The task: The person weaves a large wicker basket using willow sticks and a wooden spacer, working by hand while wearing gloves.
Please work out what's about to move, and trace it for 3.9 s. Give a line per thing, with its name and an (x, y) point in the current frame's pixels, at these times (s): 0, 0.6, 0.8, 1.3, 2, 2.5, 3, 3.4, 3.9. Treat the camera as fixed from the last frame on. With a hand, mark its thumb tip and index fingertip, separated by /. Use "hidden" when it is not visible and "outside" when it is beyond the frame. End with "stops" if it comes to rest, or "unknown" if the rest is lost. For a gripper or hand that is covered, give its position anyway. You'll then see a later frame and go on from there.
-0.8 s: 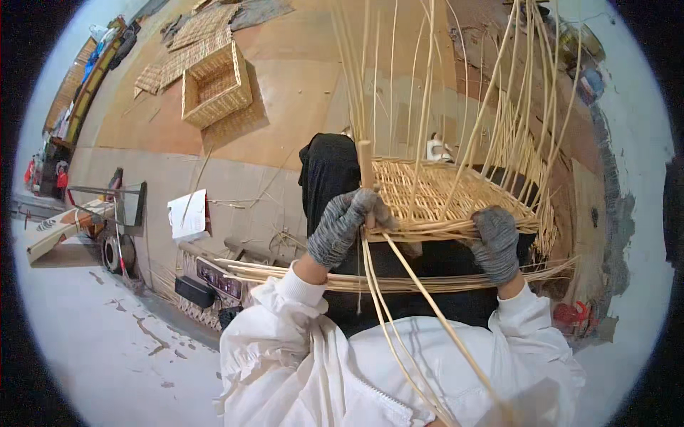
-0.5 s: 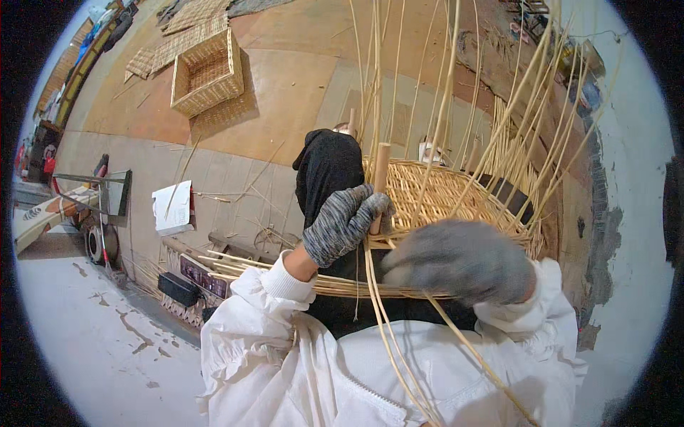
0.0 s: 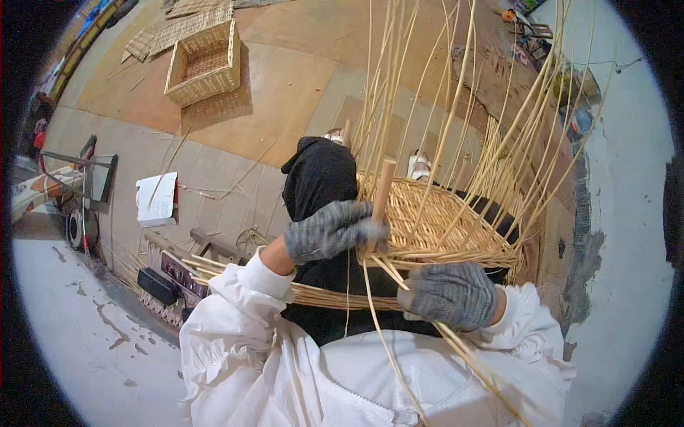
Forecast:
unfinished wicker basket: (438, 222) (435, 224) (419, 218) (428, 219) (432, 219) (434, 217) (430, 218) (426, 215) (423, 216)
thick willow strand: (465, 352) (441, 347) stops
thin willow strand: (384, 342) (384, 342) (384, 342) (384, 342) (384, 342) (384, 342) (434, 310) (484, 227) hidden
thin willow strand: (440, 326) (409, 90) (472, 194) (470, 248) (482, 232) hidden hidden hidden hidden
left hand: (381, 230)/(381, 234) (372, 230)/(371, 217) (360, 230)/(363, 212) (364, 231)/(355, 225) (362, 227)/(361, 207) (342, 224)/(340, 200) (355, 241)/(364, 214) (370, 234)/(356, 219) (382, 228)/(356, 212)
right hand: (414, 316)/(397, 309) (401, 172)/(403, 124) (487, 248)/(485, 207) (460, 248)/(459, 239) (385, 248)/(393, 196) (392, 256)/(404, 199) (405, 295)/(380, 281) (435, 228)/(421, 221) (429, 176)/(433, 143)

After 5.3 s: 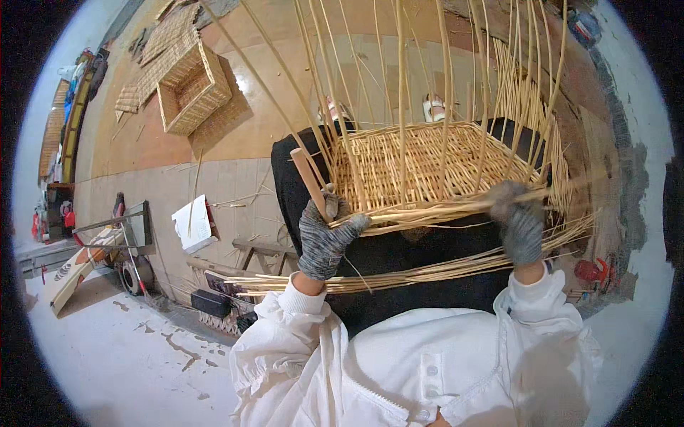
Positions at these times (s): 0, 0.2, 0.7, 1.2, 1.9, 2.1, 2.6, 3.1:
unfinished wicker basket: (422, 171) (425, 170) (432, 174) (431, 182) (471, 179) (461, 168) (444, 181) (444, 181)
bundle of willow sticks: (406, 276) (406, 276) (406, 276) (406, 276) (406, 276) (406, 276) (403, 273) (170, 293)
thick willow strand: (497, 200) (509, 180) (528, 176) (538, 177) (550, 195) (546, 187) hidden hidden
left hand: (366, 221)/(339, 195) (344, 211)/(327, 188) (408, 197)/(398, 186) (400, 189)/(385, 175) (433, 212)/(434, 159) (421, 210)/(437, 176) (357, 301)/(338, 266) (196, 323)/(201, 303)
right hand: (476, 221)/(481, 193) (489, 186)/(490, 182) (487, 178)/(489, 166) (523, 159)/(516, 147) (489, 232)/(501, 202) (459, 210)/(465, 178) (470, 280)/(463, 256) (576, 246)/(593, 230)

